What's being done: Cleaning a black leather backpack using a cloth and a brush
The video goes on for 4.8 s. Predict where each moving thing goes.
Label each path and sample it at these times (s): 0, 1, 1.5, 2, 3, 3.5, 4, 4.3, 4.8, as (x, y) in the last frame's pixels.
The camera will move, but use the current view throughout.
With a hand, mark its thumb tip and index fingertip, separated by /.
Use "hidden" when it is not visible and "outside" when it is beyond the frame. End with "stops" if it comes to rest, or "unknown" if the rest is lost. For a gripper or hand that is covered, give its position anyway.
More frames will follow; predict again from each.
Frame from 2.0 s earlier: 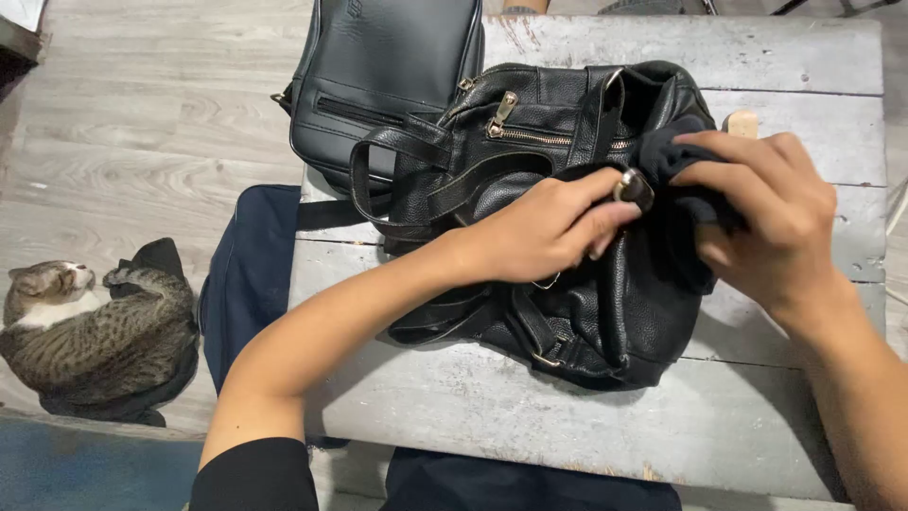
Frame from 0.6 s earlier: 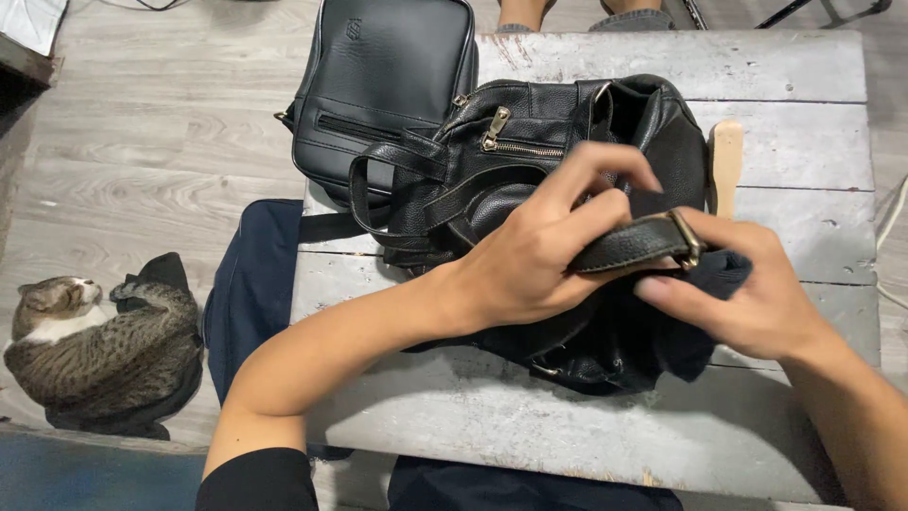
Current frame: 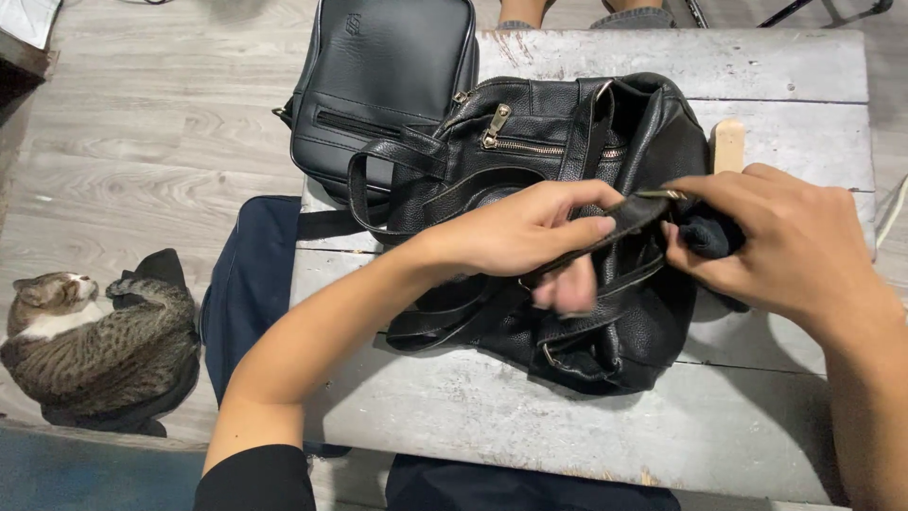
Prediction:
dark navy cloth: (709, 237) (675, 190) (681, 201) (641, 233) (650, 254) (651, 229) (654, 218) (658, 220) (637, 240)
left hand: (614, 226)/(627, 237) (611, 264)/(655, 197) (603, 260)/(642, 191) (601, 262)/(631, 186) (607, 258)/(642, 191) (600, 253)/(636, 184) (600, 263)/(636, 185) (602, 259)/(637, 185) (593, 263)/(646, 185)
right hand: (674, 229)/(674, 192) (675, 220)/(672, 187) (674, 210)/(674, 191) (631, 272)/(624, 252) (644, 274)/(637, 251) (644, 268)/(636, 243) (646, 251)/(644, 221) (650, 245)/(648, 218) (635, 263)/(629, 233)

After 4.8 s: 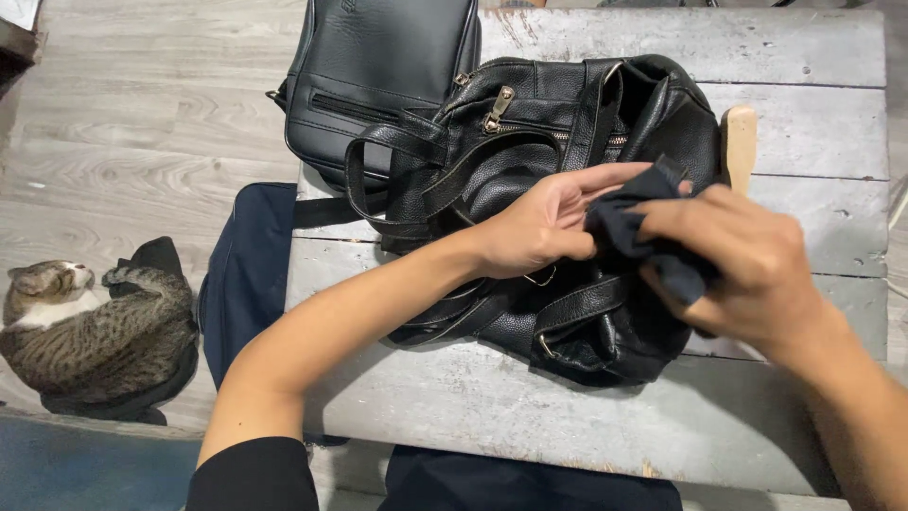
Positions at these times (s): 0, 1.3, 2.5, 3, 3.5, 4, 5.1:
dark navy cloth: (645, 230) (648, 220) (633, 230) (643, 221) (656, 198) (671, 181) (664, 193)
left hand: (599, 254)/(656, 173) (599, 247)/(646, 171) (597, 245)/(644, 173) (601, 242)/(642, 174) (609, 240)/(599, 230) (575, 220)/(539, 207) (616, 212)/(652, 188)
right hand: (643, 254)/(638, 223) (649, 249)/(639, 224) (630, 283)/(621, 258) (647, 242)/(637, 222) (654, 214)/(656, 199) (681, 202)/(675, 179) (649, 238)/(646, 220)

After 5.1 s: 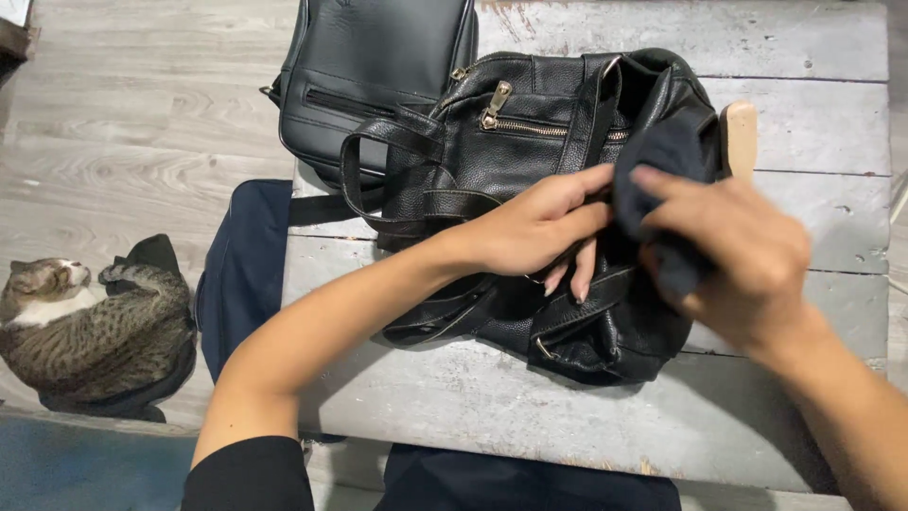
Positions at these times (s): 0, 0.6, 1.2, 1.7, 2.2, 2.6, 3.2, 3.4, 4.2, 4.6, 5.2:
dark navy cloth: (664, 192) (664, 220) (688, 182) (689, 175) (672, 207) (659, 204) (675, 202) (657, 208) (664, 209) (647, 207) (663, 188)
left hand: (615, 211)/(652, 187) (624, 258)/(655, 199) (617, 196)/(618, 214) (605, 196)/(634, 183) (606, 200)/(633, 191) (613, 210)/(649, 197) (593, 238)/(635, 228) (608, 224)/(615, 220) (618, 224)/(622, 217) (589, 189)/(590, 203) (595, 184)/(605, 200)
right hand: (648, 238)/(646, 220) (634, 238)/(638, 177) (673, 198)/(663, 151) (690, 190)/(672, 155) (671, 222)/(660, 185) (665, 225)/(642, 191) (663, 197)/(663, 164) (657, 243)/(633, 221) (666, 230)/(660, 190) (663, 235)/(629, 205) (675, 201)/(643, 176)

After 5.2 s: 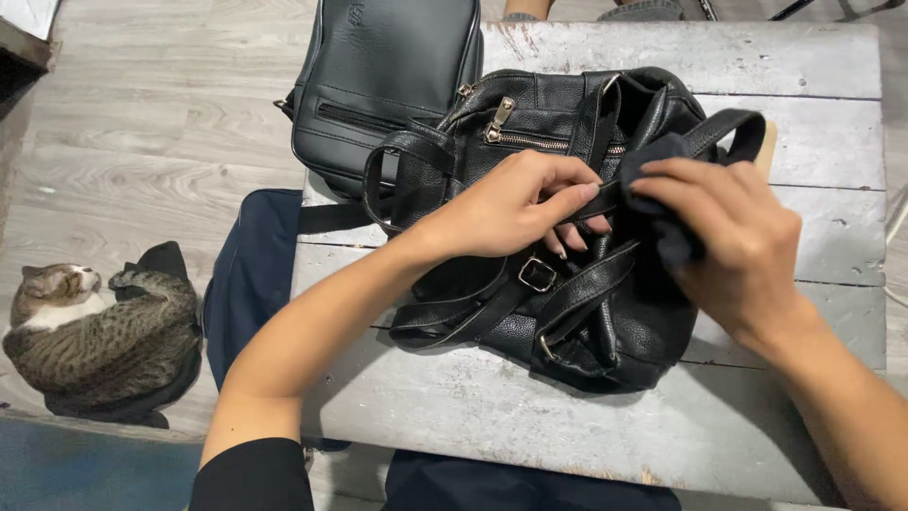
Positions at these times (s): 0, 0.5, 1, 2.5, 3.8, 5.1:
black leather backpack: (553, 227) (551, 225) (539, 228) (528, 229) (527, 235) (557, 226)
dark navy cloth: (661, 196) (630, 197) (546, 204) (508, 191) (808, 271) (708, 321)
left hand: (595, 191)/(605, 206) (572, 198)/(534, 197) (510, 204)/(485, 209) (478, 140)/(512, 214) (482, 196)/(482, 191) (481, 294)/(501, 295)
right hand: (672, 208)/(642, 184) (642, 215)/(615, 206) (590, 233)/(564, 220) (588, 254)/(573, 244) (762, 188)/(768, 221) (648, 483)/(639, 449)

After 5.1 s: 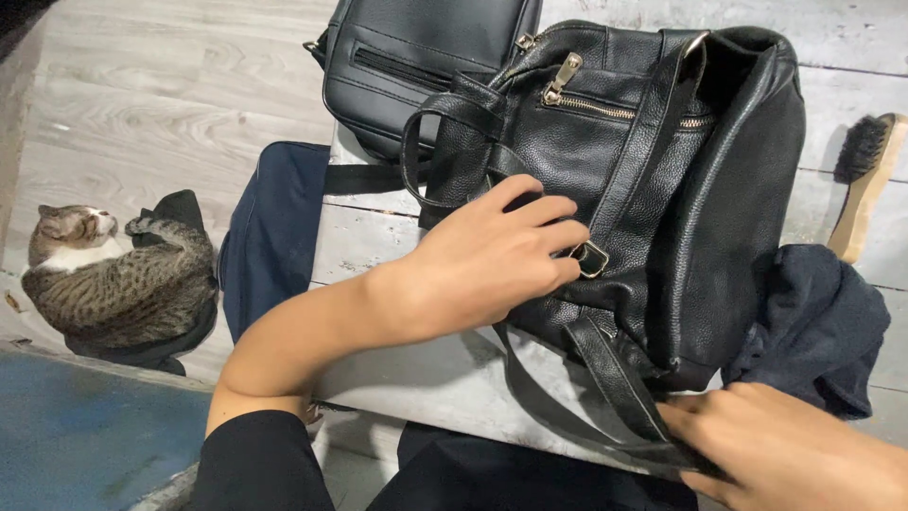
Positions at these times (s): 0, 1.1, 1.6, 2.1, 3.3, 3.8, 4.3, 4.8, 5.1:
wooden-handled brush: (865, 185) (865, 185) (865, 185) (865, 185) (865, 185) (900, 162) hidden (526, 148) (532, 142)
left hand: (529, 272)/(552, 276) (539, 82)/(562, 80) outside (639, 193)/(630, 169) (679, 335)/(670, 319) (570, 178)/(609, 177) (557, 156)/(600, 154) (589, 179)/(607, 178) (595, 180)/(626, 180)
right hand: (683, 481)/(676, 445) (651, 319)/(662, 297) (582, 285)/(608, 279) (904, 101)/(906, 105) (899, 166)/(898, 185) (816, 192)/(864, 200) (900, 159)/(891, 132) (572, 211)/(551, 132) (619, 166)/(568, 119)

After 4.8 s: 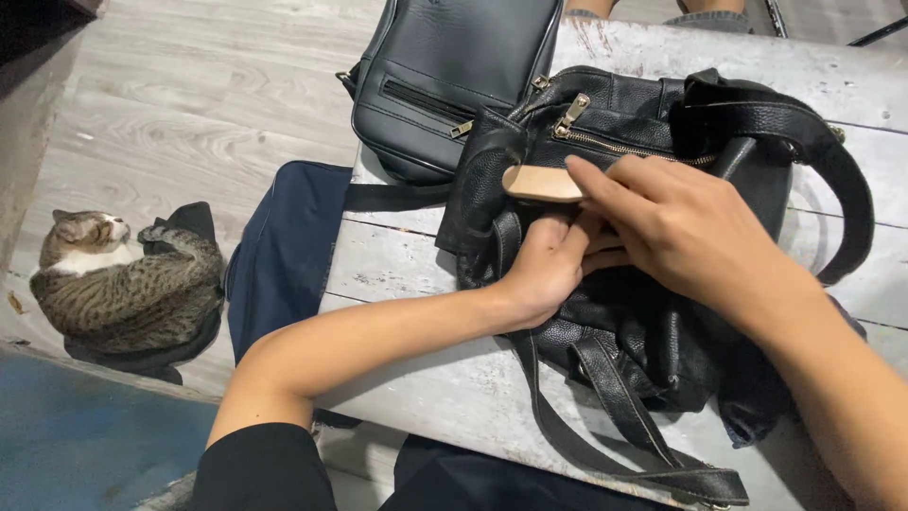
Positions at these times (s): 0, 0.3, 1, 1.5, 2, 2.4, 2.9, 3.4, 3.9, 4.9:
wooden-handled brush: (567, 186) (577, 183) (603, 190) (637, 200) (646, 214) (679, 223) (690, 221) (713, 204) (734, 205) (767, 216)
left hand: (601, 213)/(617, 213) (607, 215)/(635, 216) (620, 233)/(643, 228) (627, 239)/(637, 203) (633, 253)/(645, 226) (584, 229)/(641, 222) (593, 203)/(643, 215) (593, 201)/(645, 225) (594, 202)/(642, 234) (600, 207)/(641, 243)
right hand: (588, 242)/(572, 170) (632, 203)/(587, 159) (675, 212)/(614, 162) (695, 207)/(636, 174) (728, 211)/(647, 178) (719, 223)/(656, 194) (730, 228)/(665, 192) (765, 195)/(689, 176) (782, 206)/(697, 180) (798, 201)/(708, 189)

